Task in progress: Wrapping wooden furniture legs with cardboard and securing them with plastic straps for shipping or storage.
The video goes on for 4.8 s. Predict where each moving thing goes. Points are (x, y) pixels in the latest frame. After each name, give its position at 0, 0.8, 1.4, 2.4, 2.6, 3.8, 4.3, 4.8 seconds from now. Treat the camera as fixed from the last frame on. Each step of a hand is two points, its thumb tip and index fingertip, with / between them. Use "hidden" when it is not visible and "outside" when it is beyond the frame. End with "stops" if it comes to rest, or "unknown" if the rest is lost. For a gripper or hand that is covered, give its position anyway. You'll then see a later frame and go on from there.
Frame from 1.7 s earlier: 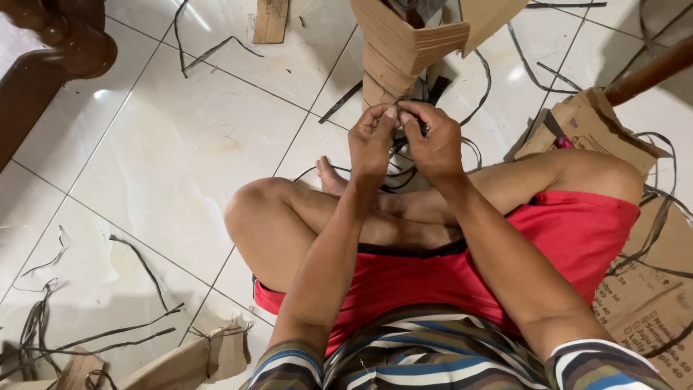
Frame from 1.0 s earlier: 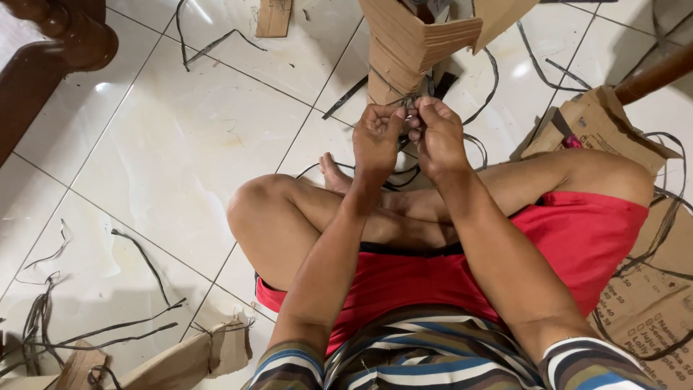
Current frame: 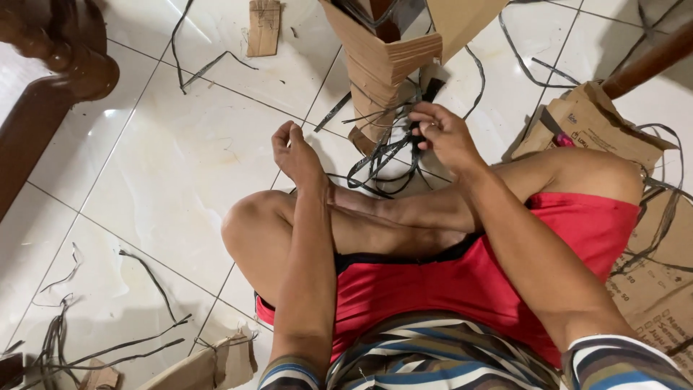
wooden chair wrapped in cardboard: (395, 38) (382, 16) (205, 32) (241, 1) outside (224, 5) stops
printed cardboard piece with flaps: (590, 125) (590, 125) (590, 125) (590, 125) (590, 125) (590, 125) (590, 125) (592, 163)
pink utility knife: (562, 139) (562, 139) (562, 139) (562, 139) (562, 139) (562, 139) (581, 162) (599, 184)
thin black tie strap: (379, 112) (300, 137) (250, 154) (176, 126) (173, 119) hidden (151, 85) (151, 85)
left hand: (294, 131)/(295, 125) (392, 83)/(313, 43) (228, 118)/(222, 105) (217, 24)/(199, 58) outside/(205, 29) (447, 179)/(436, 174) (445, 169)/(425, 182) (444, 173)/(419, 184)
right hand: (423, 123)/(414, 108) (392, 140)/(381, 118) (458, 111)/(434, 84) outside outside (641, 151)/(634, 135) (574, 153)/(593, 140) (607, 210)/(615, 201)

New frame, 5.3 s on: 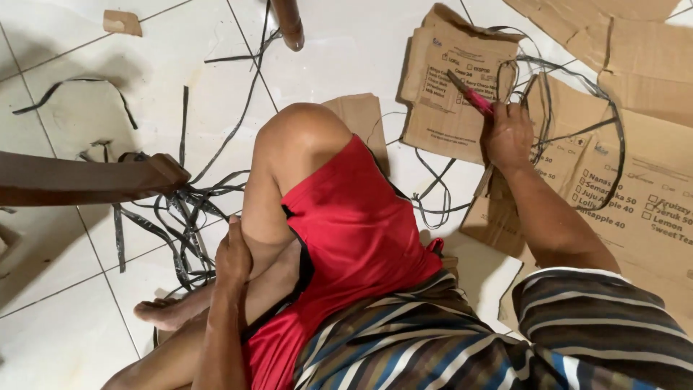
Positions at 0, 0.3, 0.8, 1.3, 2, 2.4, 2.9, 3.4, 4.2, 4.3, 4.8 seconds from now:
small creased cardboard piece: (355, 119) (355, 119) (344, 128) (276, 145) (107, 186) (115, 203) (54, 228) (48, 249) outside outside outside
printed cardboard piece with flaps: (457, 89) (456, 91) (348, 141) stops
pink utility knife: (474, 97) (465, 99) (461, 109) (461, 109) (461, 109) (461, 109) (461, 109) (461, 109) hidden hidden hidden
left hand: (233, 214)/(241, 229) (234, 215)/(242, 231) (211, 241)/(221, 254) (210, 243)/(234, 246) (123, 224)/(115, 204) (133, 233)/(114, 235) (149, 232)/(89, 220) (70, 268)/(117, 266) (26, 230)/outside (14, 234)/outside outside/(16, 218)
right hand: (497, 120)/(497, 111) (477, 125)/(484, 105) (362, 137)/(387, 94) (349, 110)/(349, 105) (192, 136)/(206, 114) (181, 171)/(181, 159) (187, 218)/(182, 215) (149, 217)/(136, 182) (52, 217)/(3, 162) (26, 231)/outside (2, 234)/outside

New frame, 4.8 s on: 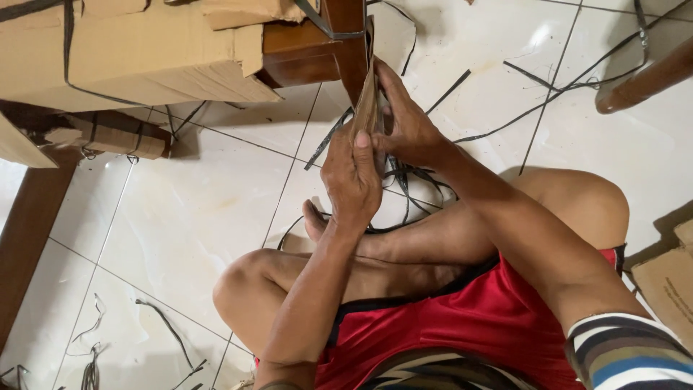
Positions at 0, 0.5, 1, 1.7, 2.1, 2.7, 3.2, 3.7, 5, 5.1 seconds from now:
small creased cardboard piece: (368, 100) (368, 86) (357, 91) (362, 94) (368, 103) (368, 99) (366, 113) (403, 103) (382, 152) (374, 136)
left hand: (360, 138)/(367, 124) (354, 127)/(369, 122) (327, 108)/(319, 92) (344, 81)/(346, 80) (361, 68)/(369, 66) (379, 64)/(377, 56) (364, 76)/(371, 73) (360, 76)/(372, 82) (357, 188)/(338, 182) (360, 164)/(329, 157)
right hand: (369, 138)/(368, 56) (355, 133)/(348, 37) (338, 115)/(366, 42) (353, 103)/(359, 48) (387, 61)/(379, 44) (371, 56)/(365, 67) (374, 67)/(354, 83) (396, 72)/(379, 76) (380, 83)/(370, 78) (380, 82)/(370, 75)

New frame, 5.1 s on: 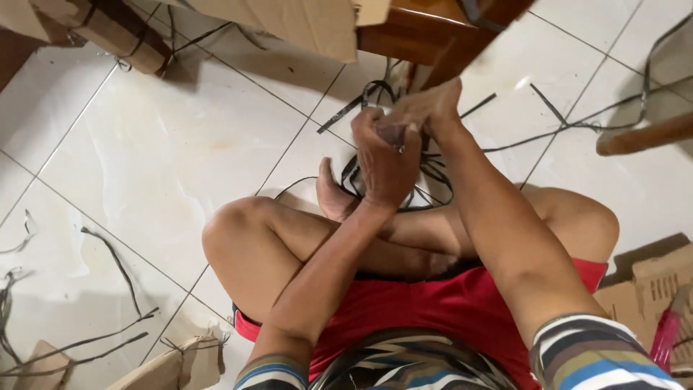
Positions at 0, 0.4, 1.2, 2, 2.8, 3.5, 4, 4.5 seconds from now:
small creased cardboard piece: (417, 110) (412, 93) (407, 55) (432, 126) (434, 110) (479, 189) stops
printed cardboard piece with flaps: (650, 309) (650, 309) (650, 309) (650, 309) outside outside (577, 174) (505, 115)
left hand: (410, 130)/(381, 114) (436, 117)/(399, 74) (434, 95)/(432, 83) (462, 144)/(470, 138) (464, 137)/(473, 117) (573, 185)/(551, 133) (496, 176)/(499, 158) (473, 146)/(439, 105)
right hand: (423, 63)/(412, 54) (420, 59)/(414, 46) (642, 235)/(627, 219) outside/(599, 382) (619, 308)/(651, 306) outside (633, 134)/(639, 150) (528, 127)/(542, 114)

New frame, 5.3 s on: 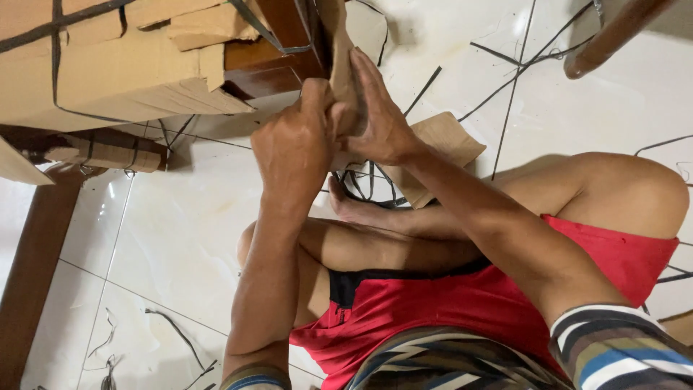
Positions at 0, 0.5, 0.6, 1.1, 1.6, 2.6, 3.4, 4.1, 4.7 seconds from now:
printed cardboard piece with flaps: (342, 76) (333, 106) (334, 104) (325, 100) (334, 89) (328, 87) (331, 78) (328, 85) (331, 87)
left hand: (349, 103)/(316, 104) (329, 137)/(317, 126) (332, 140)/(323, 129) (311, 122)/(296, 134) (342, 131)/(303, 113) (351, 98)/(340, 100) (357, 84)/(351, 110) (351, 90)/(329, 85) (355, 94)/(344, 100)
right hand: (323, 147)/(355, 53) (341, 124)/(349, 41) (346, 123)/(350, 40) (328, 134)/(346, 56) (336, 118)/(349, 60) (347, 41)/(324, 33) (352, 16)/(320, 48) (343, 51)/(322, 81) (340, 48)/(331, 62)

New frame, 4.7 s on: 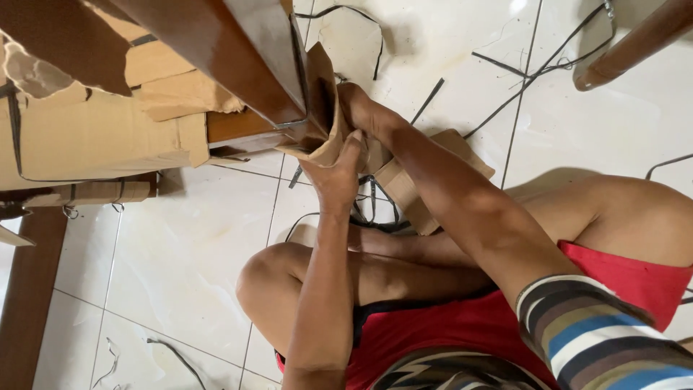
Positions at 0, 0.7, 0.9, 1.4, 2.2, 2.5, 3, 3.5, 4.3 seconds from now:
printed cardboard piece with flaps: (330, 130) (327, 130) (332, 130) (326, 133) (338, 134) (344, 136) (339, 134) (334, 131) (333, 131)
black plastic strap: (558, 66) (558, 66) (558, 66) (558, 66) (558, 66) (566, 65) (448, 88) (457, 106) (467, 104)
left hand: (355, 131)/(344, 138) (349, 127)/(303, 117) (366, 121)/(338, 89) (359, 137)/(346, 122) (355, 157)/(350, 156) (361, 149)/(362, 143) (366, 156)/(356, 144) (367, 153)/(346, 133) (374, 142)/(344, 112)
right hand: (337, 78)/(327, 91) (340, 91)/(321, 111) (328, 88)/(316, 102) (323, 93)/(312, 89) (373, 100)/(368, 100) (520, 81)/(532, 81) (372, 89)/(369, 89) (351, 109)/(336, 102) (346, 104)/(325, 101)

